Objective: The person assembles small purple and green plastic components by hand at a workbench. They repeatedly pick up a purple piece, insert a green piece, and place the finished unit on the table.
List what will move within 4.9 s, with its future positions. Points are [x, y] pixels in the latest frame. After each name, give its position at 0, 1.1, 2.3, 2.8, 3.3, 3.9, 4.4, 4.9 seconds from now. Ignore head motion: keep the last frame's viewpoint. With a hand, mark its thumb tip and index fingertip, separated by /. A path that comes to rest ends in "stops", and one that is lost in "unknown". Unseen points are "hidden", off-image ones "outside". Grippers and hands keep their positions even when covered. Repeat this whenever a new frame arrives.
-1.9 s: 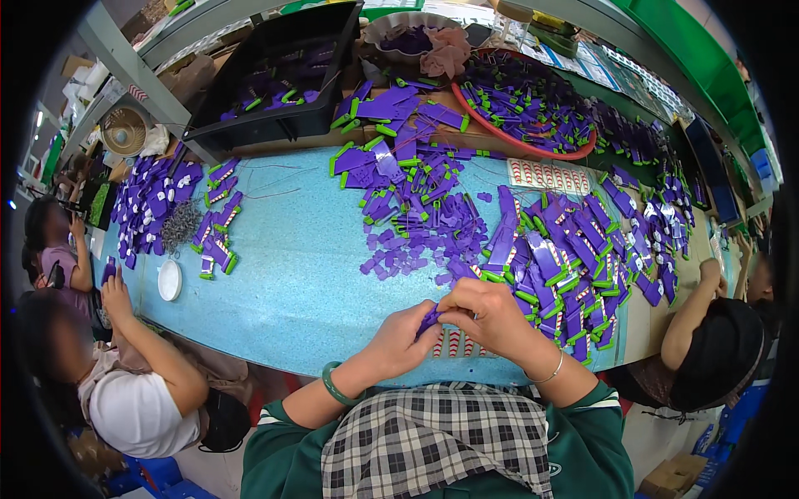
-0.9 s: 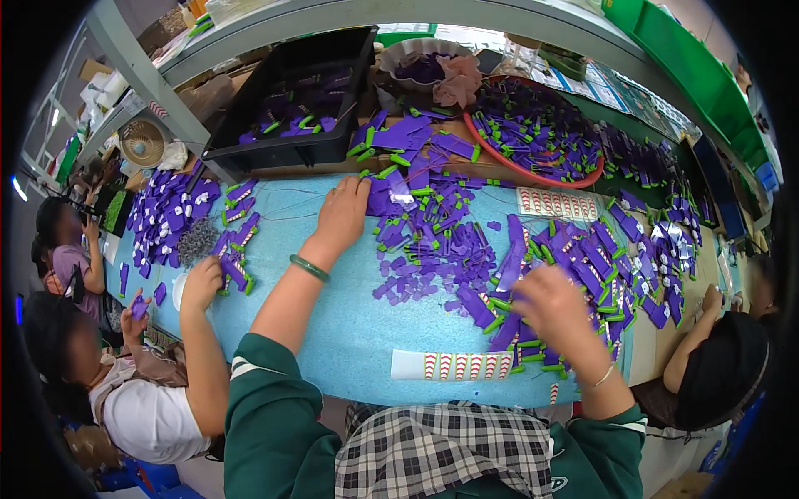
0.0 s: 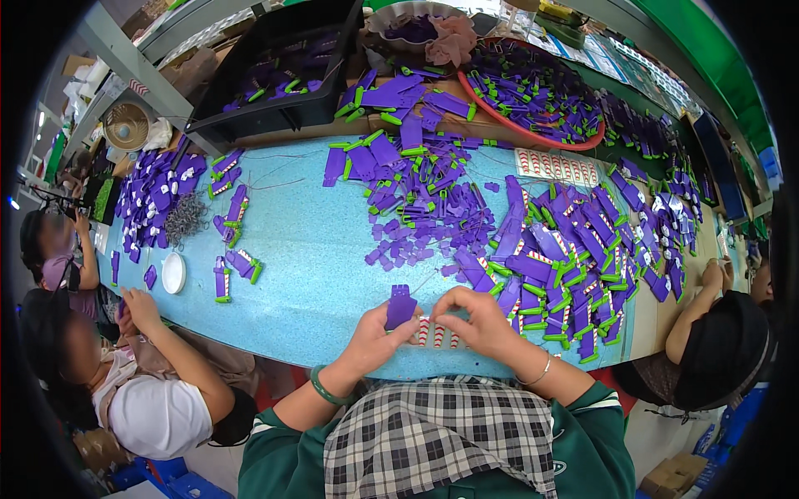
purple plastic body with green end: [399, 308] [397, 304] [415, 298] [424, 309] [438, 336] [433, 323] [447, 340] [472, 305]
sheet of red and white stickers: [434, 334] [462, 331] stops
red and white chevron sticker: [423, 331] [427, 305] [435, 305] [443, 313] [428, 339] [453, 329] [474, 307] [490, 288]
left hand: [415, 325]/[418, 317] [421, 315]/[422, 318] [431, 323]/[435, 291] [436, 324]/[443, 311] [446, 325]/[453, 351] [419, 334]/[425, 341] [426, 343]/[433, 347] [449, 306]/[451, 299]
right hand: [438, 324]/[439, 316] [440, 306]/[444, 288] [434, 314]/[446, 309] [434, 318]/[449, 303] [440, 321]/[431, 320] [439, 304]/[437, 307] [433, 318]/[444, 343] [469, 301]/[470, 294]

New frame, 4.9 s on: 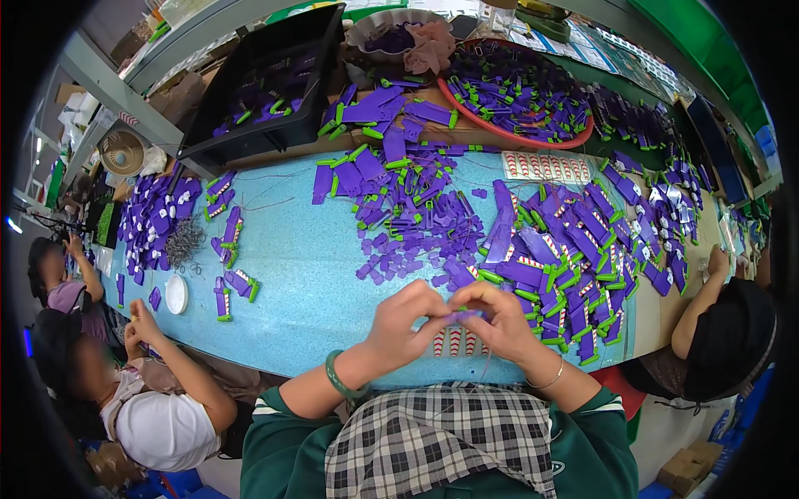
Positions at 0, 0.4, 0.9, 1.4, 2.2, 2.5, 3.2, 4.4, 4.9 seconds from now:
purple plastic body with green end: [457, 317] [462, 289] [433, 286] [420, 307] [409, 340] [379, 349] [396, 327] [396, 318] [453, 305]
red and white chevron sticker: [462, 302] [471, 289] [445, 278] [435, 302] [429, 334] [427, 333] [424, 332] [420, 313] [450, 310]
small purple plastic cap: hidden hidden hidden hidden hidden hidden [439, 301] [403, 295] hidden
left hand: [441, 316]/[441, 309] [382, 236]/[386, 230] [416, 307]/[416, 293] [410, 308]/[409, 298] [425, 344]/[416, 338] [399, 345]/[387, 341] [417, 327]/[421, 324] [402, 300]/[415, 303] [426, 283]/[426, 273]
right hand: [460, 310]/[461, 303] [465, 304]/[457, 288] [439, 302]/[424, 287] [457, 318]/[446, 300] [446, 326]/[439, 310] [456, 295]/[461, 293] [443, 298]/[443, 292] [422, 318]/[420, 286] [468, 284]/[475, 277]

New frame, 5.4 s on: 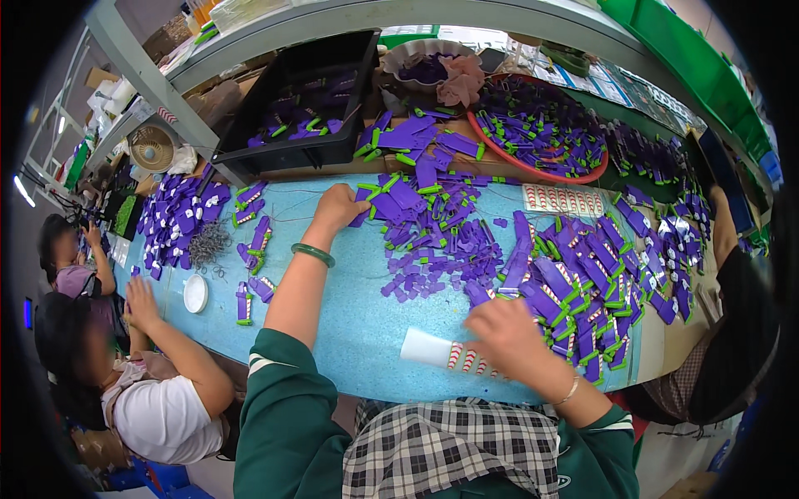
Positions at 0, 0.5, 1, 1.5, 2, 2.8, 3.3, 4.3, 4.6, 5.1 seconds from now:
purple plastic body with green end: [360, 207] [339, 279] [410, 340] [420, 340] [421, 319] [427, 321] [432, 329] [449, 352] [438, 342] [450, 353]
sheet of red and white stickers: [456, 356] [442, 353] [433, 365] [454, 360] stops
red and white chevron sticker: [493, 328] [519, 325] [519, 325] hidden hidden hidden hidden hidden hidden hidden
red and white chevron sticker: [454, 357] [449, 357] [446, 351] [442, 344] [445, 323] [447, 327] [450, 338] [459, 363] [449, 343] [455, 347]
left hand: [364, 204]/[349, 207] [314, 272]/[343, 259] [420, 351]/[421, 334] [436, 351]/[436, 348] [426, 327]/[434, 305] [442, 343]/[445, 313] [450, 349]/[454, 332] [446, 343]/[452, 348] [429, 350]/[430, 352] [435, 357]/[441, 365]
right hand: [473, 343]/[475, 326] [456, 352]/[453, 340] [443, 362]/[435, 355] [452, 337]/[447, 324] [445, 337]/[451, 332] [446, 337]/[455, 336] [451, 337]/[465, 343] [462, 324]/[440, 320] [454, 326]/[449, 328] [448, 329]/[458, 337]

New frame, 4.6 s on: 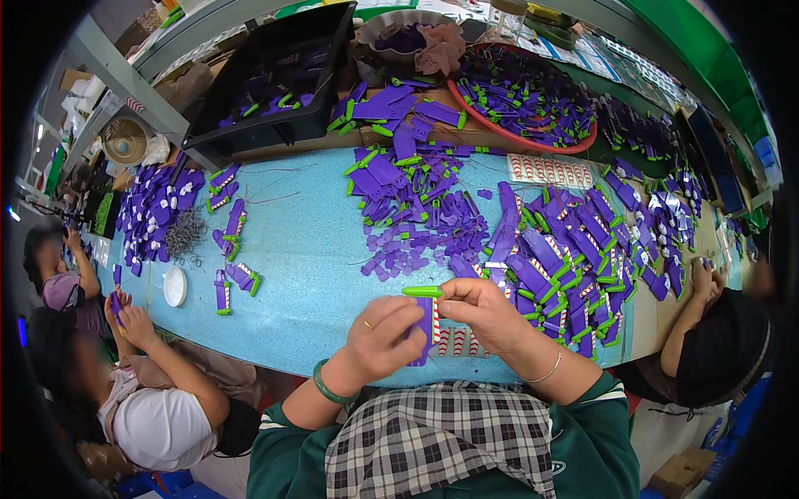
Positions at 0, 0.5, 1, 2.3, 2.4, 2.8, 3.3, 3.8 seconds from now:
purple plastic body with green end: [423, 324] [436, 336] [438, 339] [453, 292] [457, 280] [424, 265] [441, 289] [440, 312]
red and white chevron sticker: [436, 324] [442, 328] [449, 331] [470, 286] [473, 273] [438, 262] [457, 283] [446, 304]
small green-tipped purple insert: hidden hidden hidden hidden hidden [409, 270] [407, 282] [413, 302]
left hand: [415, 331]/[416, 334] [422, 339]/[428, 347] [421, 342]/[428, 342] [398, 243]/[405, 233] [399, 250]/[406, 239] [411, 283]/[412, 266] [412, 294]/[410, 277] [415, 313]/[419, 301]
right hand: [440, 306]/[435, 308] [434, 308]/[445, 317] [451, 356]/[457, 370] [464, 303]/[454, 283] [464, 291]/[455, 271] [436, 279]/[425, 268] [457, 300]/[452, 278] [460, 323]/[446, 306]

